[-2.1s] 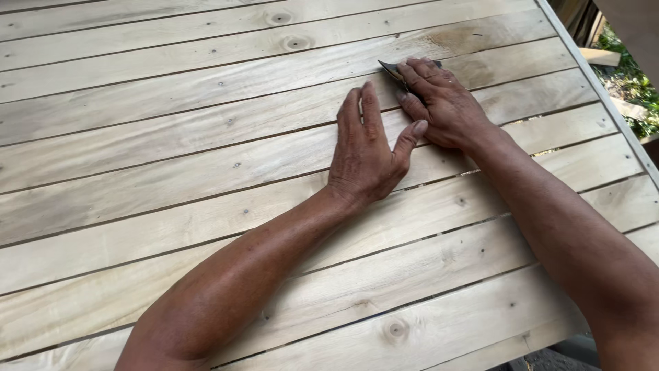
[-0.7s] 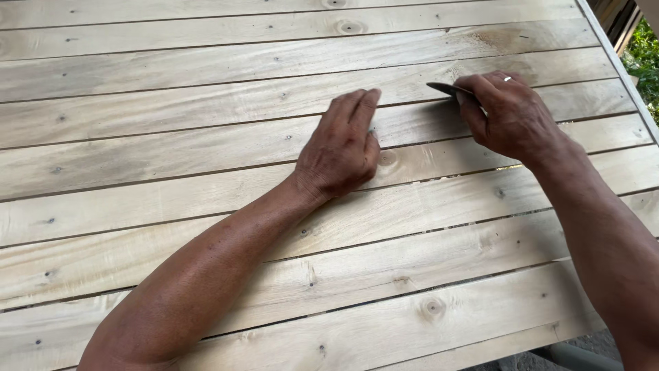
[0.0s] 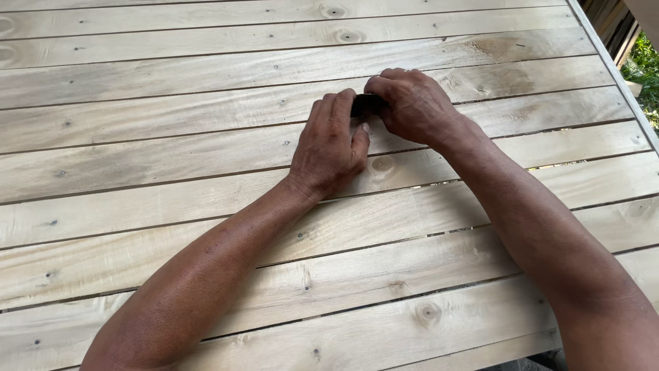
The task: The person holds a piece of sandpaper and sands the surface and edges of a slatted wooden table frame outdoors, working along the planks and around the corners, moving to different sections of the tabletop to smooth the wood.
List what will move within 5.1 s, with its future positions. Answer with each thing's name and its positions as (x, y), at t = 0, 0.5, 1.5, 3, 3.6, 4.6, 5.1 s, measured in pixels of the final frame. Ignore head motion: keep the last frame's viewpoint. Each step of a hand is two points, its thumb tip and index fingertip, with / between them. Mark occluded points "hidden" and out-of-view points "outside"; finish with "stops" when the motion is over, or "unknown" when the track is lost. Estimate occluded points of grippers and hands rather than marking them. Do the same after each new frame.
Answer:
folded dark sandpaper: (369, 105) (366, 125) (458, 104) (463, 107) (472, 106) (478, 108) (466, 110)
left hand: (364, 131)/(351, 89) (371, 139)/(357, 92) (455, 142)/(429, 85) (459, 141)/(431, 83) (460, 138)/(432, 78) (458, 142)/(427, 81) (460, 140)/(430, 76)
right hand: (369, 102)/(373, 99) (364, 113)/(366, 110) (481, 106)/(466, 93) (464, 113)/(454, 98) (465, 109)/(465, 98) (457, 112)/(459, 101) (457, 115)/(458, 104)

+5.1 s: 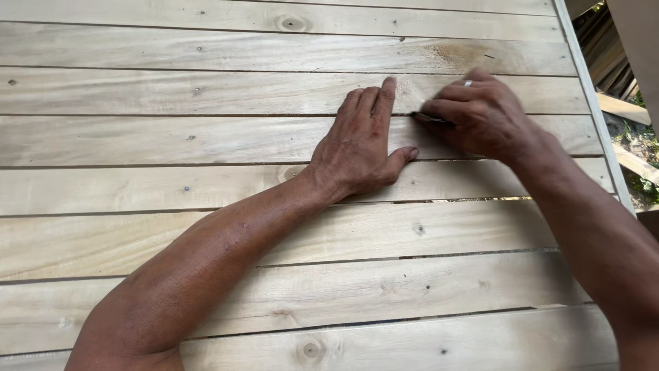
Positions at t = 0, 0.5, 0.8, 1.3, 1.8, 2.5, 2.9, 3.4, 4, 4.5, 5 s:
folded dark sandpaper: (432, 121) (397, 128) (438, 119) (398, 128) (392, 129) (466, 116) (466, 115) (471, 116) (435, 116) (467, 116) (441, 116)
left hand: (414, 154)/(387, 78) (406, 152)/(381, 81) (408, 148)/(382, 79) (403, 148)/(382, 75) (400, 146)/(380, 76) (407, 147)/(379, 75) (406, 147)/(378, 75) (406, 146)/(380, 72) (400, 144)/(380, 72) stops
right hand: (422, 124)/(424, 113) (414, 132)/(411, 113) (430, 125)/(428, 111) (400, 127)/(403, 114) (399, 125)/(400, 113) (450, 119)/(456, 111) (450, 116)/(456, 108) (452, 118)/(456, 107) (420, 116)/(428, 111) (452, 120)/(460, 113) (426, 117)/(430, 108)

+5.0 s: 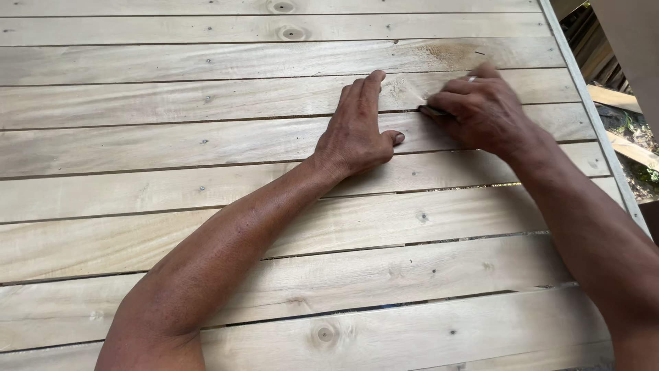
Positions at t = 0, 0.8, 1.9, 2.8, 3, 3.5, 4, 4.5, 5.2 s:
folded dark sandpaper: (436, 112) (372, 113) (353, 110) (364, 103) (302, 111) (298, 119) (298, 119) (368, 149) (325, 153)
left hand: (397, 141)/(376, 74) (320, 150)/(298, 86) (315, 144)/(267, 76) (315, 139)/(267, 73) (314, 141)/(269, 72) (310, 143)/(271, 75) (285, 127)/(273, 76) (301, 131)/(296, 85) (280, 99)/(287, 81)
right hand: (421, 114)/(424, 105) (371, 115)/(370, 109) (340, 115)/(339, 105) (350, 107)/(349, 97) (306, 112)/(293, 101) (302, 120)/(287, 104) (309, 109)/(302, 106) (377, 156)/(366, 143) (332, 152)/(331, 146)

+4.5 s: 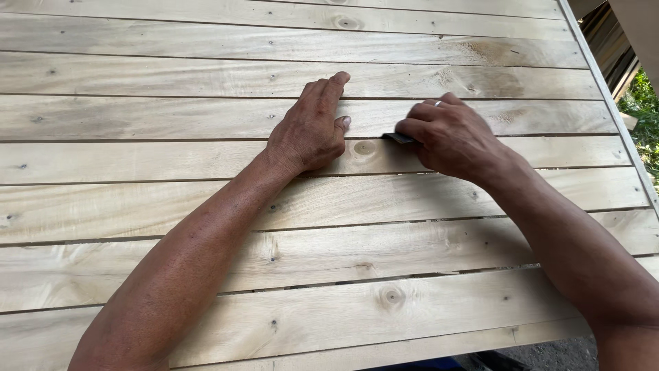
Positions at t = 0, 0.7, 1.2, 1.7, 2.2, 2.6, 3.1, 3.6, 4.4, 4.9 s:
folded dark sandpaper: (403, 139) (364, 141) (381, 139) (394, 139) (355, 131) (306, 147) (359, 158) (399, 209) (475, 276) (470, 275)
left hand: (345, 118)/(343, 74) (334, 84)/(337, 69) (343, 90)/(342, 76) (343, 87)/(343, 75) (319, 83)/(321, 76) (283, 134)/(288, 108) (298, 143)/(300, 117) (325, 229)/(328, 187) (313, 226)/(317, 207) (330, 261)/(342, 241)
right hand: (411, 146)/(401, 133) (370, 140)/(370, 134) (387, 141)/(379, 134) (394, 149)/(389, 134) (352, 138)/(350, 127) (317, 144)/(312, 139) (358, 172)/(351, 160) (400, 246)/(384, 215) (453, 270)/(465, 252) (451, 270)/(458, 252)

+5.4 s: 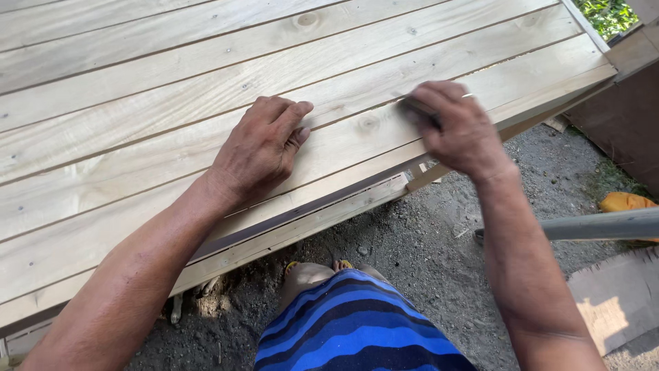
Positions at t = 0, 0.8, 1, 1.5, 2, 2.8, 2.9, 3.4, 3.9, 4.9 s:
folded dark sandpaper: (419, 111) (352, 136) (376, 130) (415, 109) (380, 123) (258, 167) (274, 167) (258, 166) (269, 155) (339, 134)
left hand: (308, 133)/(309, 109) (303, 137)/(316, 108) (295, 140)/(316, 110) (298, 136)/(319, 106) (303, 123)/(311, 100) (230, 151)/(235, 116) (225, 155)/(225, 120) (149, 186)/(131, 147) (146, 192)/(130, 158) (147, 195)/(134, 166)
right hand: (409, 119)/(408, 103) (357, 146)/(348, 122) (379, 138)/(368, 114) (401, 116)/(400, 101) (369, 121)/(371, 110) (272, 166)/(268, 159) (284, 161)/(274, 152) (259, 153)/(256, 145) (268, 153)/(267, 147) (332, 131)/(328, 124)

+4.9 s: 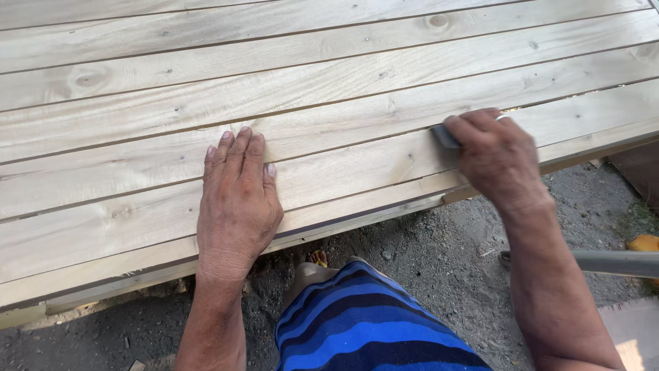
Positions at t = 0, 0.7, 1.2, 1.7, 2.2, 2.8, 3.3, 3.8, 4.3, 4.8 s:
folded dark sandpaper: (448, 136) (471, 129) (509, 156) (504, 158) (528, 155) (556, 149) (567, 152) (574, 150) (528, 161) (520, 155)
left hand: (270, 167)/(257, 138) (318, 163)/(296, 130) (316, 161)/(293, 131) (318, 167)/(293, 134) (360, 171)/(333, 135) (408, 189)/(382, 145) (459, 200)/(443, 146) (476, 189)/(473, 136) (469, 185)/(459, 135) (473, 181)/(489, 138)
right hand: (442, 132)/(438, 125) (464, 125)/(467, 119) (475, 167)/(491, 129) (482, 169)/(483, 138) (500, 165)/(500, 137) (537, 166)/(539, 135) (545, 173)/(554, 143) (551, 167)/(559, 142) (505, 185)/(511, 159) (503, 174)/(507, 145)

